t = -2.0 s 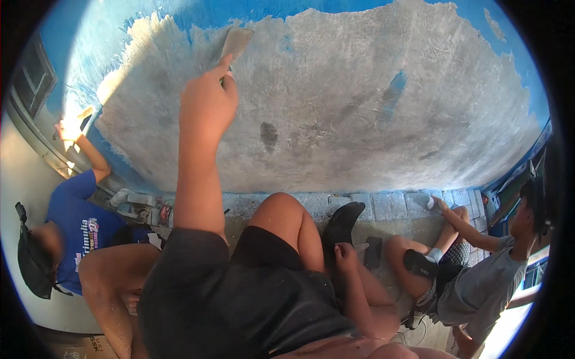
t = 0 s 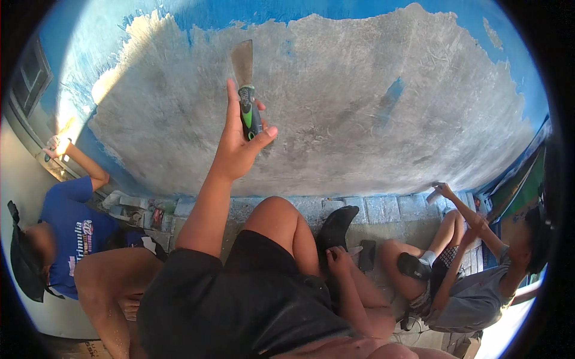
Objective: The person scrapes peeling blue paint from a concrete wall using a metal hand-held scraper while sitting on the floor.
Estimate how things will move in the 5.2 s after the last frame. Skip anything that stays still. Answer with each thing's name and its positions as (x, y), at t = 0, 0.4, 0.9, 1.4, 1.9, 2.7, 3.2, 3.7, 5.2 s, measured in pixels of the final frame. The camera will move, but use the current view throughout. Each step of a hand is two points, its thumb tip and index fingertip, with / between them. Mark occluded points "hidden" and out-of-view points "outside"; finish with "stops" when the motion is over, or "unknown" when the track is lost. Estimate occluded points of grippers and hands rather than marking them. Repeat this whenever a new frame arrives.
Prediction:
metal scraper with green and black handle: (246, 92) (294, 116) (337, 186) (312, 192) (281, 68) (257, 54) (260, 54) (258, 58) (255, 60)
left hand: (272, 126)/(234, 79) (266, 159)/(286, 94) (286, 179)/(341, 170) (314, 199)/(325, 190) (308, 135)/(304, 127) (270, 110)/(257, 103) (275, 114)/(262, 108) (270, 115)/(259, 109) (281, 108)/(267, 104)

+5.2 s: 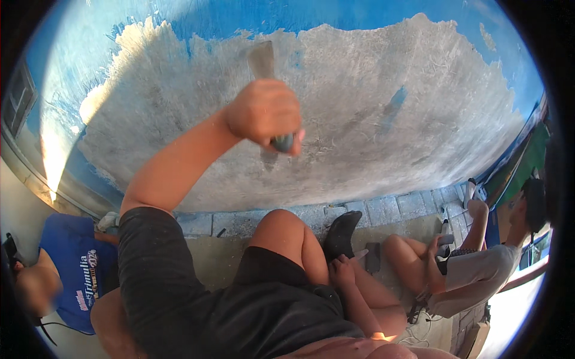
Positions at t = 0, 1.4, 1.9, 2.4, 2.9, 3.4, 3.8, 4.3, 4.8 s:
metal scraper with green and black handle: (265, 74) (256, 65) (257, 66) (267, 70) (271, 73) (269, 75) (261, 64) (262, 74) (263, 97)
left hand: (294, 125)/(281, 122) (283, 132)/(268, 130) (283, 138)/(271, 134) (292, 137)/(278, 135) (296, 143)/(282, 140) (295, 131)/(280, 127) (293, 130)/(280, 126) (284, 140)/(275, 136) (288, 156)/(273, 151)

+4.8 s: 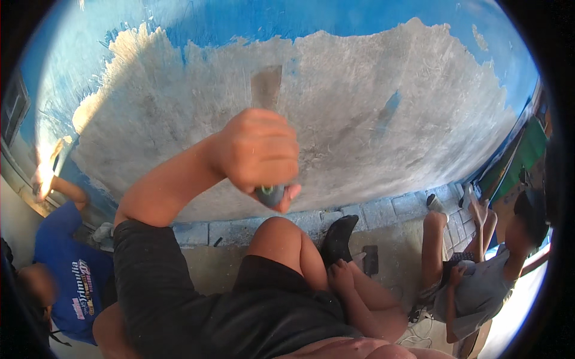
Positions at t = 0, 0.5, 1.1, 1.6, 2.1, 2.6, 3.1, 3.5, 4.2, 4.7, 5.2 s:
metal scraper with green and black handle: (266, 102) (265, 83) (265, 99) (260, 94) (261, 74) (242, 70) (287, 189) (262, 257) (253, 270) stops
left hand: (291, 162)/(277, 157) (292, 153)/(277, 146) (283, 147)/(269, 144) (273, 142)/(262, 140) (282, 133)/(266, 129) (266, 139)/(250, 135) (291, 238)/(279, 231) (265, 262)/(253, 251) (263, 283)/(243, 279) stops
right hand: (331, 268)/(332, 268) (331, 267)/(333, 267) (331, 268)/(332, 268) (329, 268)/(332, 268) (331, 268)/(333, 268) (328, 270)/(331, 270) (325, 268)/(327, 267) (324, 262)/(325, 262) (326, 251)/(327, 256) (362, 268)/(375, 263) (368, 265)/(383, 257)

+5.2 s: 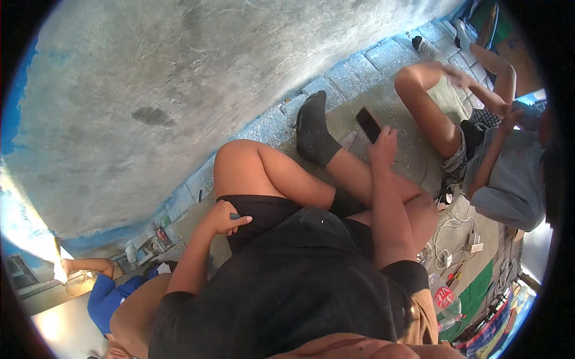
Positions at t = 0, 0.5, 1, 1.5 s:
black smartphone: (369, 126) (383, 124) (385, 132) (398, 148)
right hand: (370, 146)/(385, 132) (373, 145)/(392, 131) (387, 151)/(399, 140) (395, 165)/(405, 151)

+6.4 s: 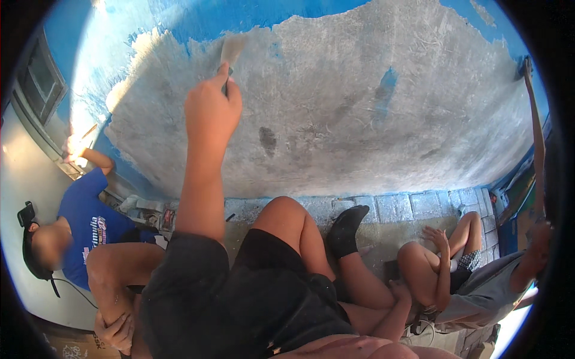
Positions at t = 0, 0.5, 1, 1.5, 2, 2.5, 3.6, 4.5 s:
metal scraper with green and black handle: (228, 61) (224, 63) (288, 102) (308, 200) (306, 201) (304, 202) (336, 196) (255, 50)
left hand: (231, 84)/(226, 68) (226, 81)/(221, 65) (279, 124)/(283, 102) (299, 211)/(303, 198) (300, 210)/(299, 197) (299, 210)/(297, 198) (323, 204)/(325, 193) (260, 67)/(247, 60)

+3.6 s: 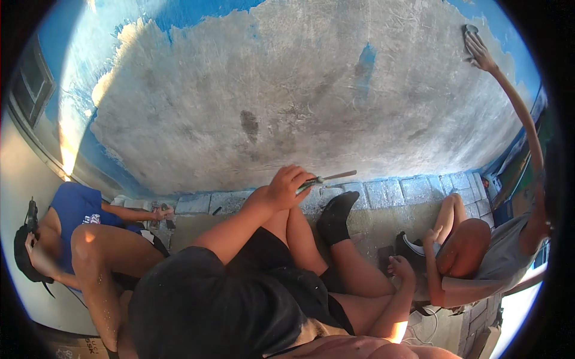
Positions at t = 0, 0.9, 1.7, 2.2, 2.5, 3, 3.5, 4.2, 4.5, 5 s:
metal scraper with green and black handle: (322, 180) (234, 34) (214, 35) (213, 20) (217, 16) (206, 17) (205, 19) (204, 16) (198, 19) (197, 19)
left hand: (309, 188)/(310, 176) (238, 49)/(227, 45) (213, 44)/(205, 37) (209, 30)/(205, 17) (210, 26)/(205, 15) (204, 22)/(196, 16) (202, 23)/(195, 18) (194, 25)/(187, 19) (189, 28)/(184, 20) (187, 27)/(181, 23)

